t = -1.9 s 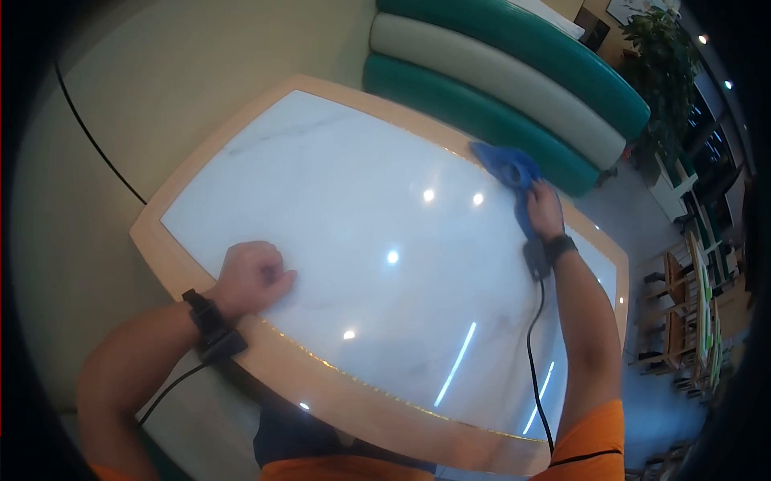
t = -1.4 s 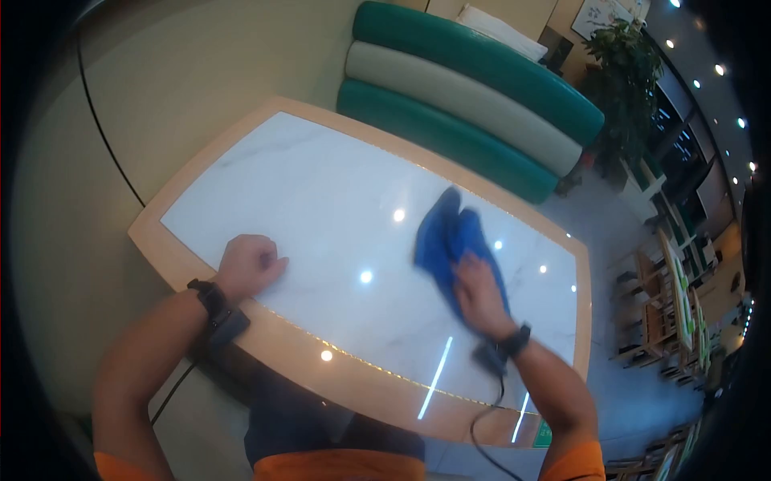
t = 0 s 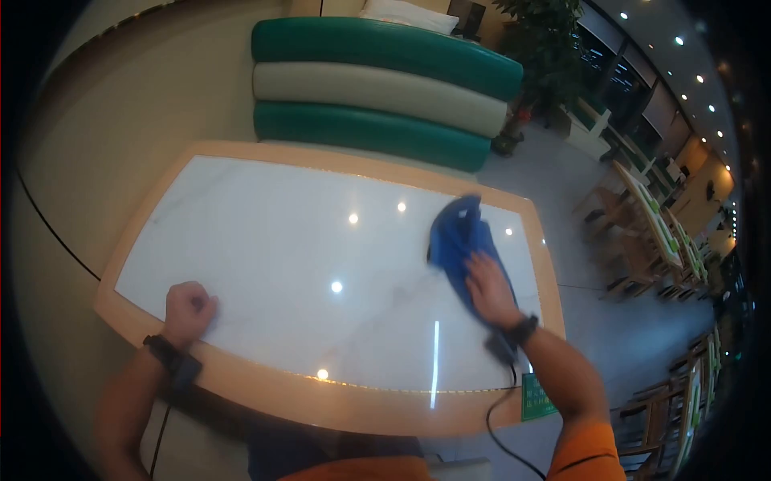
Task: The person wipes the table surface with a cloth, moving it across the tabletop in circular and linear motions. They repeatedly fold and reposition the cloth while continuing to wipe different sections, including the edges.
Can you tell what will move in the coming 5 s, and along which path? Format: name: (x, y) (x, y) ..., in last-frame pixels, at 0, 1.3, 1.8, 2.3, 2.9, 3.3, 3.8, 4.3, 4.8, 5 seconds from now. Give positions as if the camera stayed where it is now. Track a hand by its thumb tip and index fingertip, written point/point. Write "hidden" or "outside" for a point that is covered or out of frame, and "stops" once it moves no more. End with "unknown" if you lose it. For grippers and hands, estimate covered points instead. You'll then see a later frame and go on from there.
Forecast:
blue cloth: (461, 244) (515, 219) (535, 367) (528, 222) (529, 229) (558, 351) (547, 378) (295, 347) (486, 345) (549, 340)
right hand: (471, 282)/(468, 263) (512, 225)/(513, 218) (535, 411)/(539, 391) (534, 225)/(538, 218) (532, 231)/(538, 230) (562, 363)/(567, 351) (535, 391)/(548, 377) (270, 400)/(267, 371) (490, 375)/(501, 359) (544, 365)/(551, 355)

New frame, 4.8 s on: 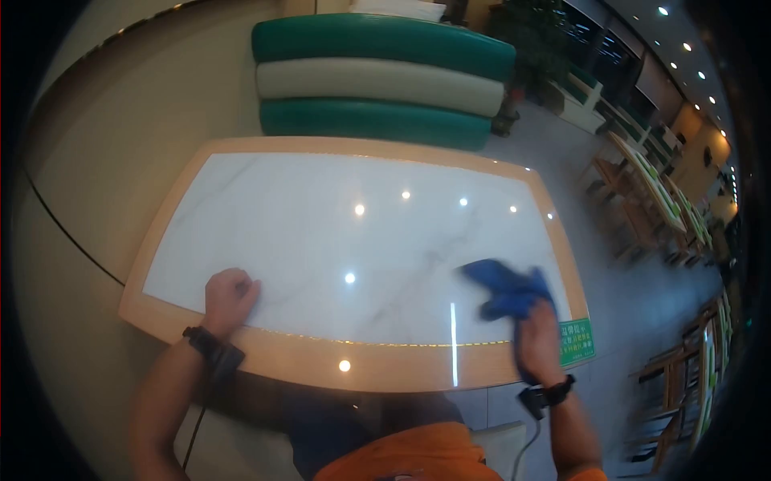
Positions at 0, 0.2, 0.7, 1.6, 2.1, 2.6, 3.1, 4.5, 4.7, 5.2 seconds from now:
blue cloth: (516, 298) (570, 293) (320, 315) (338, 283) (575, 303) (161, 236) (196, 226) (175, 199) (193, 194) (514, 182)
left hand: (255, 284)/(245, 291) (257, 284)/(247, 290) (181, 329)/(180, 328) (159, 290)/(159, 293) (166, 294)/(167, 304) (137, 300)/(150, 317) (149, 290)/(157, 310) (167, 292)/(167, 305) stops
right hand: (523, 325)/(531, 310) (568, 317)/(573, 308) (320, 365)/(307, 341) (355, 316)/(352, 291) (563, 303)/(564, 302) (152, 270)/(152, 258) (193, 252)/(195, 235) (157, 228)/(159, 222) (189, 208)/(194, 201) (515, 196)/(516, 194)

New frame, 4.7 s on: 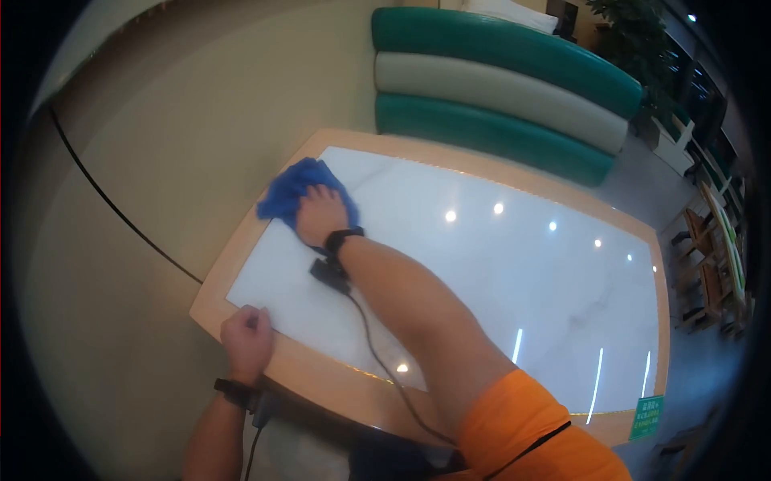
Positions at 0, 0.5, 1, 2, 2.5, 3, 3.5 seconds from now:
blue cloth: (306, 194) (638, 244) (597, 226) (461, 162) (649, 231) (525, 175) (347, 123)
left hand: (263, 310)/(261, 323) (265, 311)/(260, 322) (271, 314)/(265, 326) (265, 318)/(261, 328) (261, 315)/(256, 329) (273, 318)/(264, 330) (287, 320)/(277, 326)
right hand: (300, 211)/(305, 201) (636, 258)/(636, 256) (583, 234)/(582, 231) (465, 161)/(469, 165) (651, 235)/(650, 241) (517, 169)/(516, 175) (327, 125)/(330, 126)

